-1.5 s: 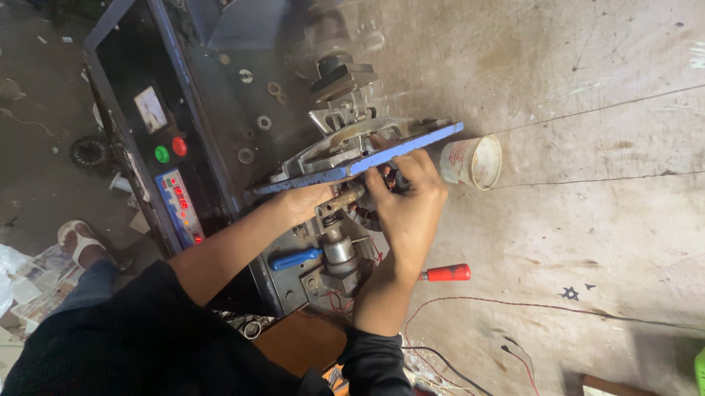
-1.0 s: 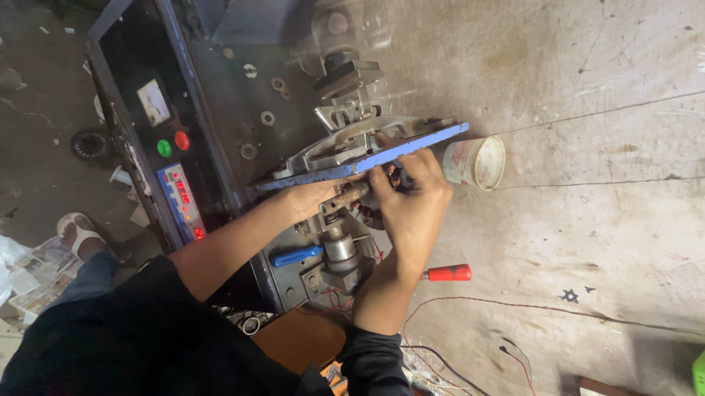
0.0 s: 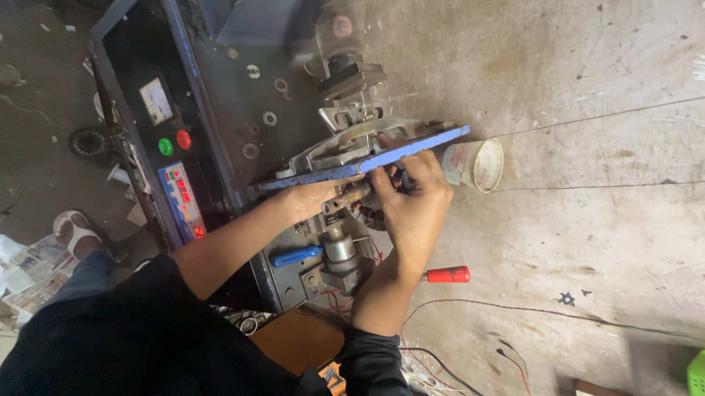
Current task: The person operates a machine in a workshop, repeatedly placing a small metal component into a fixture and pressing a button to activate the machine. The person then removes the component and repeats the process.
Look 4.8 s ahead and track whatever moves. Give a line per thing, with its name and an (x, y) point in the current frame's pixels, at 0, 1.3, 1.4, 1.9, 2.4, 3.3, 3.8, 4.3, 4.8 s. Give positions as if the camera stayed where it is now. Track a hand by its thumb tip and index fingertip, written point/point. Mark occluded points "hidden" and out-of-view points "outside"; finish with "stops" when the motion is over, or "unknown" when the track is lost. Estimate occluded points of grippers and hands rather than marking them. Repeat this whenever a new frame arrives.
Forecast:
left hand: (357, 171)/(364, 160) (357, 174)/(366, 165) (353, 171)/(362, 161) (357, 172)/(364, 162) (357, 173)/(364, 162) (360, 172)/(367, 163) (357, 178)/(366, 171) (245, 197)/(264, 191) (238, 42)/(246, 34)

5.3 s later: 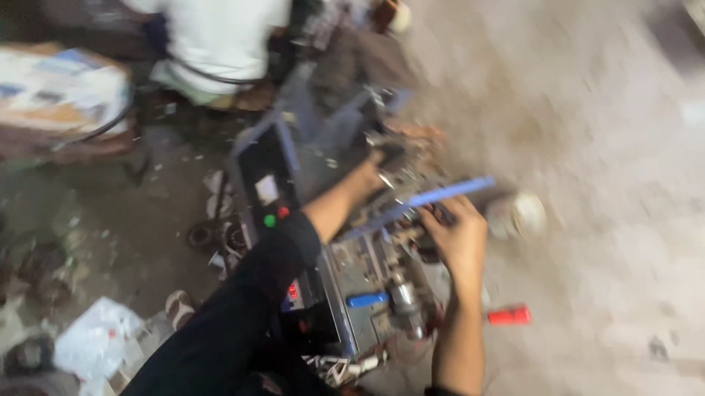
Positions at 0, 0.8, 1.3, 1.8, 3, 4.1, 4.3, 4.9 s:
copper-wound stator with metal shaft: (433, 231) (417, 235) (422, 239) (422, 239) (417, 257) (417, 255) (424, 251) (417, 257)
perforated metal winding arm: (408, 137) (357, 144) (350, 137) (350, 137) (350, 137) (350, 137) (350, 137) hidden
left hand: (391, 147)/(407, 145) (354, 171)/(327, 147) (407, 250)/(398, 218) (417, 250)/(408, 220) (399, 272)/(411, 252) (407, 271)/(412, 248) (395, 261)/(395, 234) (395, 238)/(408, 236)
right hand: (422, 210)/(432, 195) (415, 217)/(425, 203) (417, 218)/(427, 201) (423, 221)/(434, 204) (414, 256)/(447, 238) (415, 250)/(425, 248) (421, 249)/(432, 245) (419, 248)/(431, 245)

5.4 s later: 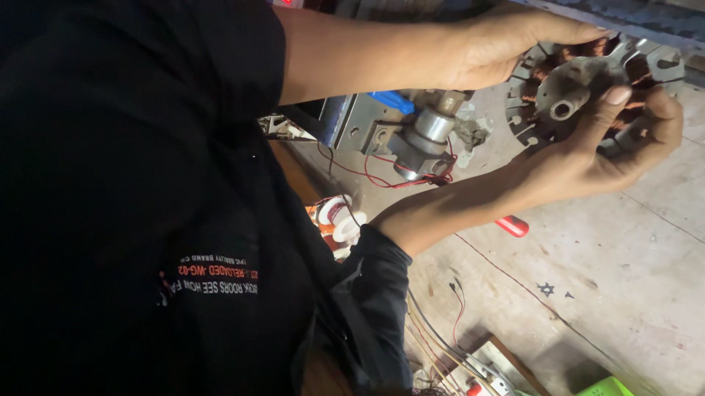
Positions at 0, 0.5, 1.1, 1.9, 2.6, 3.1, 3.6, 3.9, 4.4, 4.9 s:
copper-wound stator with metal shaft: (589, 93) (593, 93) (609, 94) (619, 104) (593, 106) (604, 107) (601, 110) (593, 108) stops
left hand: (597, 37)/(598, 54) (595, 34)/(601, 47) outside outside (595, 49)/(602, 47) (611, 69)/(618, 69) (598, 69)/(605, 65) (589, 61)/(598, 59) (581, 61)/(581, 65) (569, 61)/(570, 62)
right hand: (623, 89)/(649, 96) (630, 85)/(659, 92) (645, 78)/(681, 83) (661, 71)/(681, 90) (654, 82)/(692, 85) (653, 79)/(692, 88) (661, 83)/(696, 91) (661, 86)/(695, 94) (667, 90)/(704, 97) (670, 94)/outside

